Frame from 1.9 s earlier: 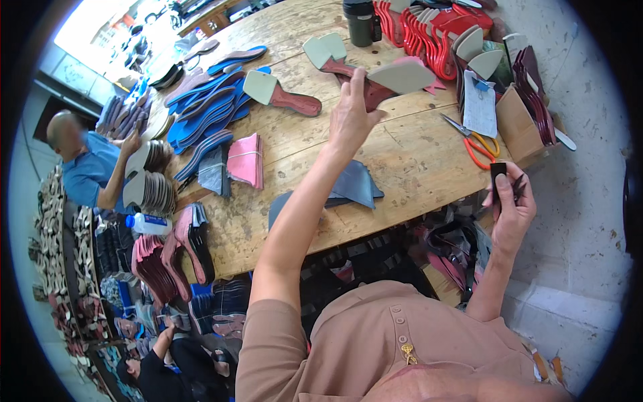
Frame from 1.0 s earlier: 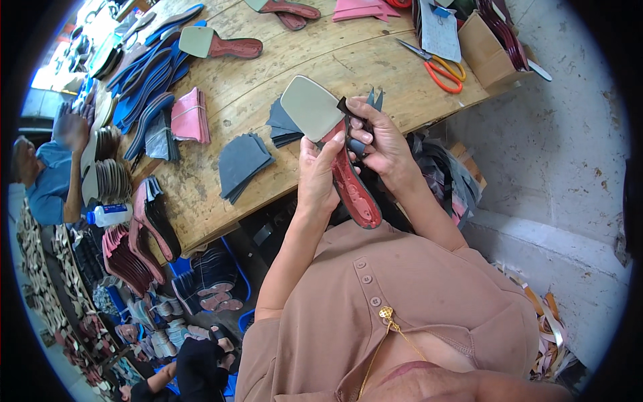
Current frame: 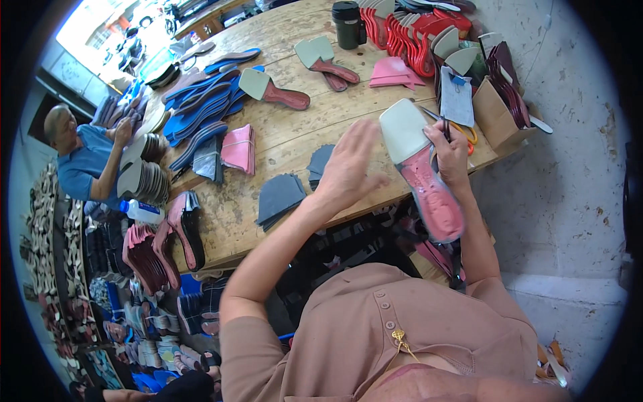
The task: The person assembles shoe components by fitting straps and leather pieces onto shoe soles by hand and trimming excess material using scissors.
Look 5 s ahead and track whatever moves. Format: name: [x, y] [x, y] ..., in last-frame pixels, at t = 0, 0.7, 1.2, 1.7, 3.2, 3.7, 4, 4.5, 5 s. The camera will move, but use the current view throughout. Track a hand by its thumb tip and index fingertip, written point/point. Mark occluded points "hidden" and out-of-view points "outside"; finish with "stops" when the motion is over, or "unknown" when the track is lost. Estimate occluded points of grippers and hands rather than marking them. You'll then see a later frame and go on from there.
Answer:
red shoe sole with pale toe pad: [420, 171] [342, 189] [369, 191] [396, 240] [380, 231] [389, 240] [373, 199] [344, 225] [369, 187]
long dark leather strap: [436, 161] [359, 206] [406, 200] [395, 216] [408, 192] [405, 193] [392, 160] [399, 185] [410, 140]
small black thread snips: [446, 131] [376, 256] hidden hidden [427, 195] [435, 183] [416, 172] [449, 166] hidden
left hand: [386, 173]/[372, 125] [335, 179]/[360, 212] [367, 208]/[376, 228] [359, 282]/[361, 226] [390, 251]/[381, 217] [367, 245]/[359, 249] [399, 235]/[373, 179] [369, 245]/[364, 193] [389, 163]/[363, 130]
right hand: [425, 131]/[423, 138] [374, 232]/[372, 240] [462, 178]/[454, 184] [428, 202]/[421, 204] [417, 187]/[405, 198] [428, 182]/[412, 194] [402, 154]/[381, 153] [430, 156]/[417, 166] [393, 139]/[386, 136]

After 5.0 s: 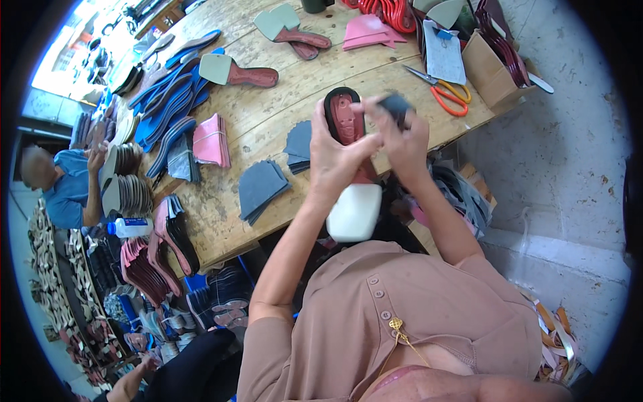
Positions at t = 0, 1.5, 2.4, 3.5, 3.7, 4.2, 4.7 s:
red shoe sole with pale toe pad: [352, 166] [363, 169] [349, 132] [373, 153] [373, 154] [363, 160] [353, 169]
long dark leather strap: [394, 107] [392, 134] [385, 78] [373, 79] [374, 83] [368, 97] [377, 93]
small black thread snips: hidden [410, 133] [394, 145] [417, 99] [409, 99] [397, 162] [387, 164]
left hand: [371, 135]/[337, 100] [371, 212]/[367, 166] [380, 172]/[372, 152] [374, 189]/[361, 158] [380, 185]/[374, 150] [365, 191]/[353, 150] [353, 203]/[354, 162]
right hand: [374, 108]/[365, 105] [387, 127]/[372, 129] [380, 125]/[365, 146] [388, 107]/[400, 115] [384, 107]/[389, 110] [384, 132]/[375, 153] [367, 144]/[369, 148]

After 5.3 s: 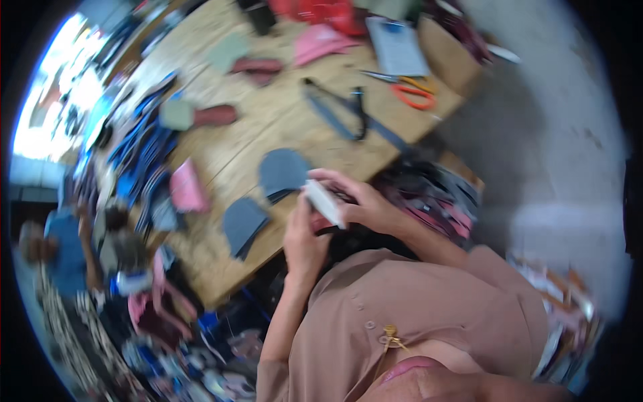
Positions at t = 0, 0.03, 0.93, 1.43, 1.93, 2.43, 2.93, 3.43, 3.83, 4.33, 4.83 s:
red shoe sole with pale toe pad: [323, 209] [321, 207] [321, 244] [279, 210] [241, 179] [249, 225] [256, 232] [245, 229] [279, 203] [255, 243] [287, 242]
small black thread snips: hidden hidden hidden [316, 174] [324, 209] [278, 193] [297, 179] [317, 165] [333, 154] [332, 163] [322, 180]
dark grey leather toe piece: [284, 169] [284, 169] [284, 169] [284, 169] [284, 169] [284, 169] [284, 169] [285, 163] [303, 145] [295, 184] [281, 195]
left hand: [331, 222]/[312, 188] [329, 223]/[311, 189] [315, 235]/[317, 220] [261, 189]/[270, 189] [216, 173]/[227, 166] [231, 197]/[254, 177] [232, 212]/[244, 189] [248, 228]/[251, 212] [291, 198]/[292, 192] [258, 234]/[264, 225] [293, 243]/[298, 232]
right hand: [336, 210]/[322, 171] [335, 218]/[322, 175] [321, 210]/[306, 199] [299, 177]/[303, 182] [306, 216]/[308, 211] [260, 200]/[264, 207] [254, 207]/[255, 212] [302, 178]/[296, 163] [308, 152]/[307, 142] [310, 165]/[305, 172] [303, 188]/[297, 194]

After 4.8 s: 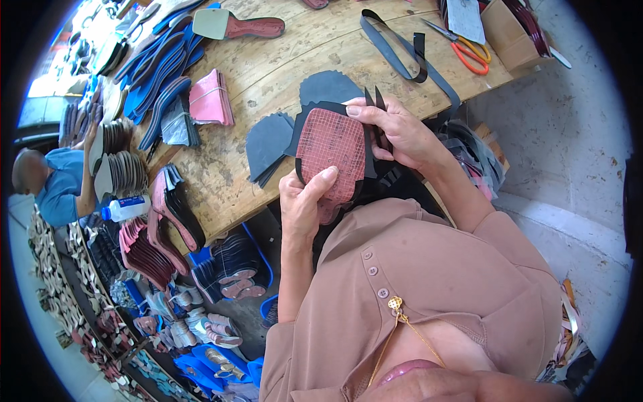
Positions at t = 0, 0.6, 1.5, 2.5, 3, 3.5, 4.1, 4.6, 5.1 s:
red shoe sole with pale toe pad: [330, 166] [338, 157] [181, 213] [180, 206] stops
red shoe sole with pale toe pad: [236, 26] [236, 26] [236, 26] [284, 47] [350, 111] [366, 110] [371, 142] [369, 152] [367, 159]
long dark leather strap: [404, 55] [404, 55] [417, 54] [403, 39] [396, 24] [401, 23] [402, 24] [413, 27] [403, 27]
small black thread snips: [376, 104] [379, 109] [495, 25] [431, 34] [383, 58] [400, 68] [379, 97] [374, 109] [380, 112]
dark grey leather toe piece: [327, 113] [335, 127] [171, 179] stops
left hand: [332, 170]/[337, 160] [347, 158]/[333, 140] [184, 210]/[172, 211] [252, 25]/[257, 23] [322, 78]/[331, 76] [329, 63]/[315, 47] [350, 103]/[347, 96] [356, 103]/[352, 100] [346, 105]/[350, 110]
right hand: [354, 108]/[342, 116] [358, 117]/[360, 126] [479, 16]/[477, 17] [400, 27]/[400, 26] [364, 57]/[359, 59] [377, 63]/[393, 75] [374, 99]/[386, 98] [372, 115]/[382, 109] [370, 118]/[381, 116]

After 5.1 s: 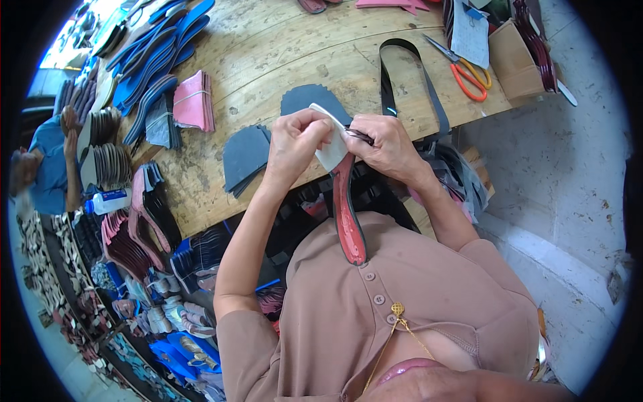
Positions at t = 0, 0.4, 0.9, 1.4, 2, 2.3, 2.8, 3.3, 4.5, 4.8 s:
red shoe sole with pale toe pad: [342, 181] [345, 167] [352, 156] [332, 118] [387, 183] [385, 189] [371, 149] [381, 179] [374, 201] [341, 156]
long dark leather strap: [399, 44] [403, 41] [416, 49] [379, 132] [416, 122] [410, 130] [365, 112] [389, 128] [391, 122] [383, 91]
small black thread snips: [360, 136] [377, 127] [373, 86] hidden hidden hidden [413, 125] [415, 120] [441, 113] [418, 96]
left hand: [325, 125]/[329, 129] [209, 156]/[198, 144] [316, 147]/[364, 79] [336, 161]/[341, 159] [352, 252]/[350, 181] [342, 239]/[351, 176] [382, 187]/[372, 154] [383, 221]/[384, 179] [341, 212]/[340, 206] [389, 193]/[351, 123]
right hand: [348, 142]/[360, 139] [361, 121]/[375, 130] [349, 93]/[350, 107] [395, 106]/[392, 121] [418, 158]/[391, 162] [432, 149]/[410, 157] [395, 125]/[387, 116] [387, 117]/[390, 135] [427, 110]/[408, 125] [411, 78]/[371, 61]

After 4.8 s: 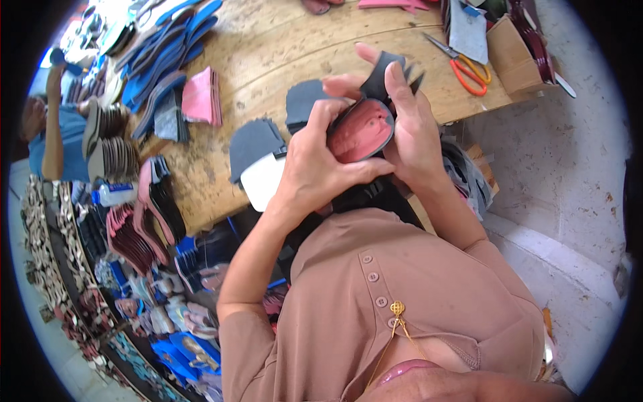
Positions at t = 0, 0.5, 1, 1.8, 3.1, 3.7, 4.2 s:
red shoe sole with pale toe pad: [342, 141] [320, 154] [372, 149] [369, 142] [308, 68] [391, 163] [401, 137]
long dark leather strap: [380, 75] [414, 121] [407, 61] [416, 130] [370, 7] [390, 65] [395, 67]
small black thread snips: [413, 78] [471, 125] [428, 72] hidden [457, 10] [432, 115] [442, 127]
left hand: [389, 175]/[351, 109] [353, 166]/[341, 107] [375, 76]/[348, 56] [336, 79]/[342, 79] [354, 107]/[352, 85] [388, 201]/[383, 166] [407, 177]/[401, 144]
right hand: [405, 60]/[368, 48] [450, 113]/[429, 122] [396, 63]/[384, 60] [342, 194]/[406, 111] [452, 7]/outside [407, 109]/[410, 121] [419, 122]/[405, 115]

